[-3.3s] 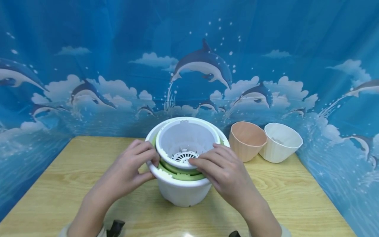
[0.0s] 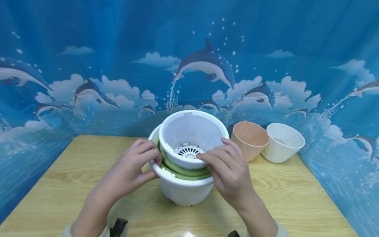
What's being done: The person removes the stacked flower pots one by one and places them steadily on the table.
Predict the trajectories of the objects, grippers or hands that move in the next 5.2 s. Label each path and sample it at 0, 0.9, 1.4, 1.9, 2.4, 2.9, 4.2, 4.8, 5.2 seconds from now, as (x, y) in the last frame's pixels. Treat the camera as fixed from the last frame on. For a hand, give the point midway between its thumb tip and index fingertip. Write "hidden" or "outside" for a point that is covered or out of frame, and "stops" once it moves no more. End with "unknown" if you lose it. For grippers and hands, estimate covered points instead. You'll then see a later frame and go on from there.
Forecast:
small white flower pot: (194, 139) (211, 125) (221, 120) (234, 115) (248, 109) (250, 111) (227, 128) (219, 135) (217, 138)
small green flower pot: (188, 172) (188, 172) (188, 172) (188, 172) (183, 149) (177, 151) (171, 155) stops
large white pot with nested green pot: (188, 163) (188, 163) (188, 163) (189, 162) (182, 163) (175, 164) (170, 168) stops
left hand: (160, 171) (161, 172) (160, 171) (160, 173) (154, 180) (151, 186) (145, 191) stops
right hand: (201, 159) (222, 157) (236, 153) (249, 149) (260, 138) (257, 133) (227, 138) (219, 143) (217, 145)

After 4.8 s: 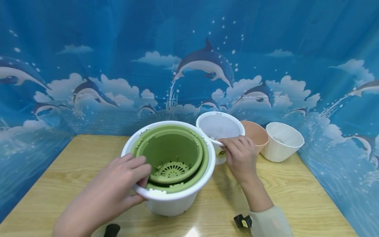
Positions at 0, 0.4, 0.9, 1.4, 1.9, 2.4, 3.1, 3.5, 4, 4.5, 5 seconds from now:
right hand: (219, 142) (216, 145) (214, 148) (214, 147) (204, 154) (189, 168) (185, 173) (185, 173) (185, 173) (186, 173) (188, 173)

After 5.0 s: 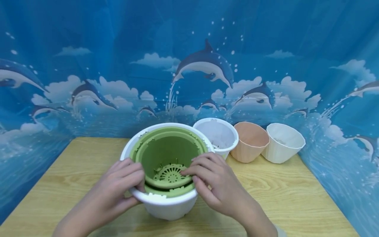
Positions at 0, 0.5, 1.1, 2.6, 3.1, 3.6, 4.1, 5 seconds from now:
small green flower pot: (169, 158) (172, 162) (173, 159) (180, 151) (188, 142) (195, 136) (208, 128) (230, 118)
right hand: (188, 176) (190, 181) (188, 177) (198, 169) (209, 166) (219, 161) (238, 157) (257, 150)

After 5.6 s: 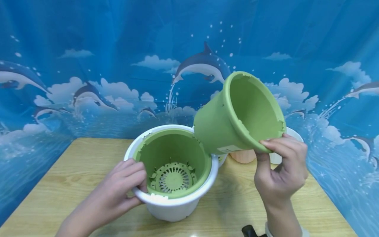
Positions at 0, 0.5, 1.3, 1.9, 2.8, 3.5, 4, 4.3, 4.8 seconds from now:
small green flower pot: (240, 117) (241, 118) (241, 118) (251, 116) (262, 124) (277, 134) (280, 150) (276, 164) (277, 175)
right hand: (261, 144) (259, 144) (256, 142) (264, 139) (271, 141) (284, 142) (283, 145) (278, 150) (274, 157)

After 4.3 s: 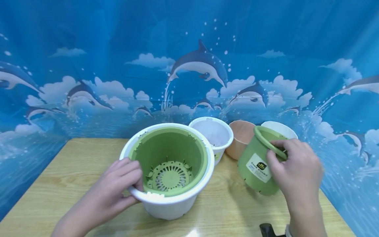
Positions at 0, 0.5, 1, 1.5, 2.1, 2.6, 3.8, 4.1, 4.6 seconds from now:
small green flower pot: (271, 161) (272, 171) (274, 176) (275, 178) (277, 175) (277, 170) (278, 165) (278, 165) (280, 163)
right hand: (272, 146) (269, 153) (266, 157) (264, 159) (260, 165) (257, 164) (259, 162) (254, 159) (224, 161)

